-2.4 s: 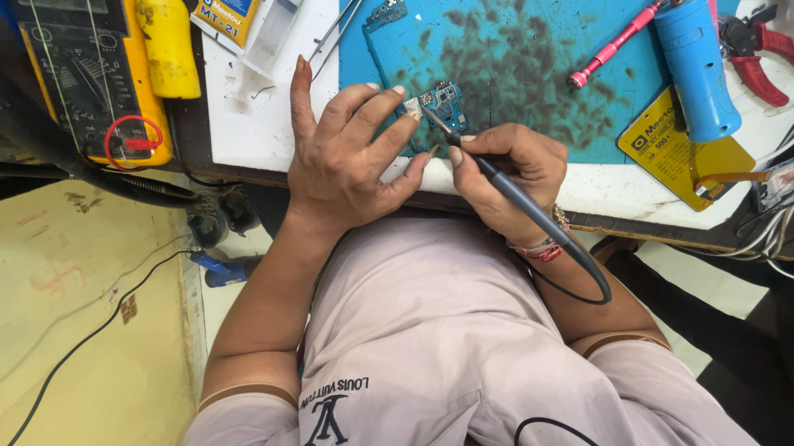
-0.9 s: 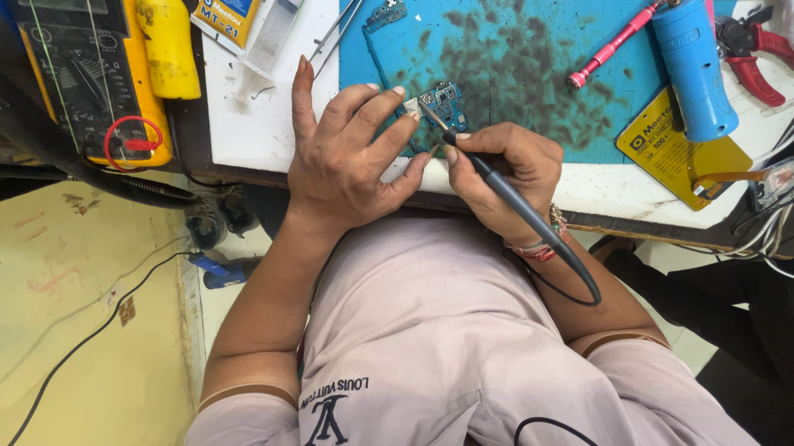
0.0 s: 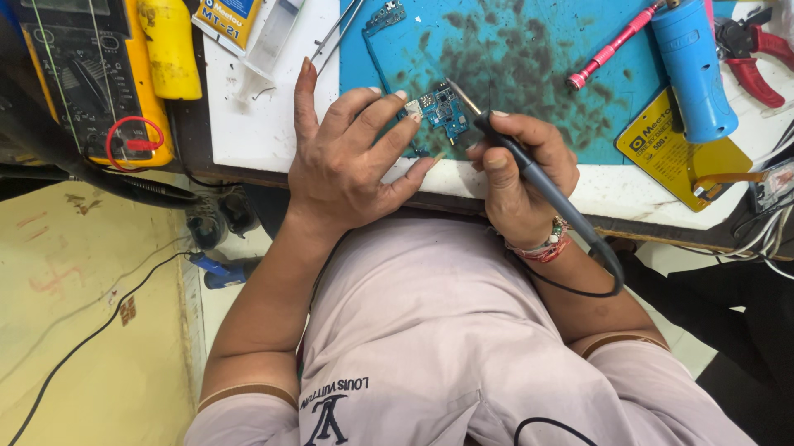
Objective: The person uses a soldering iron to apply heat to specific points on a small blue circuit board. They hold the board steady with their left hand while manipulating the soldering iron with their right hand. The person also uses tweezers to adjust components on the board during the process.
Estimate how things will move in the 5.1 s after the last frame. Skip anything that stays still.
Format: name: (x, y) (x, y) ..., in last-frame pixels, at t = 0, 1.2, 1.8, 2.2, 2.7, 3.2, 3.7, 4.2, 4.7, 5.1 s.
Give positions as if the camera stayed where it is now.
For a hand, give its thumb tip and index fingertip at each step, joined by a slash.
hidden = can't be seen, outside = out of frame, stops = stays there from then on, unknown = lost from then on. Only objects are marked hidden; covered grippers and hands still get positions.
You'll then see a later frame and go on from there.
black and gray soldering iron: (541, 181) (541, 166) (537, 165) (536, 165) stops
right hand: (488, 151)/(499, 120) (479, 128)/(485, 130) (473, 125)/(481, 130) stops

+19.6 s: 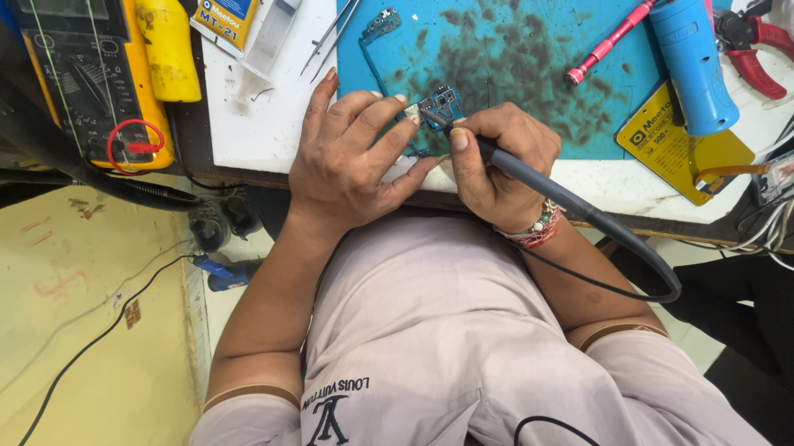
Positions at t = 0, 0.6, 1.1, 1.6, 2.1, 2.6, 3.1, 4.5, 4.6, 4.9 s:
black and gray soldering iron: (516, 170) (514, 171) (515, 170) (538, 176) (566, 177) (588, 167) (565, 165) (523, 181) stops
small blue circuit board: (434, 109) (434, 109) (434, 109) (437, 111) (428, 94) (408, 76) (403, 116) (397, 105) stops
left hand: (437, 160)/(412, 123) (437, 160)/(412, 123) (437, 161)/(412, 124) (412, 163)/(410, 114) (411, 142)/(417, 119) (396, 145)/(445, 86) (397, 131)/(396, 93) (392, 133)/(400, 119) stops
right hand: (457, 126)/(468, 132) (455, 126)/(466, 132) (454, 126)/(466, 131) (480, 130)/(495, 108) (511, 128)/(520, 102) (547, 124)/(551, 100) (508, 115)/(518, 98) (451, 133)/(470, 135) stops

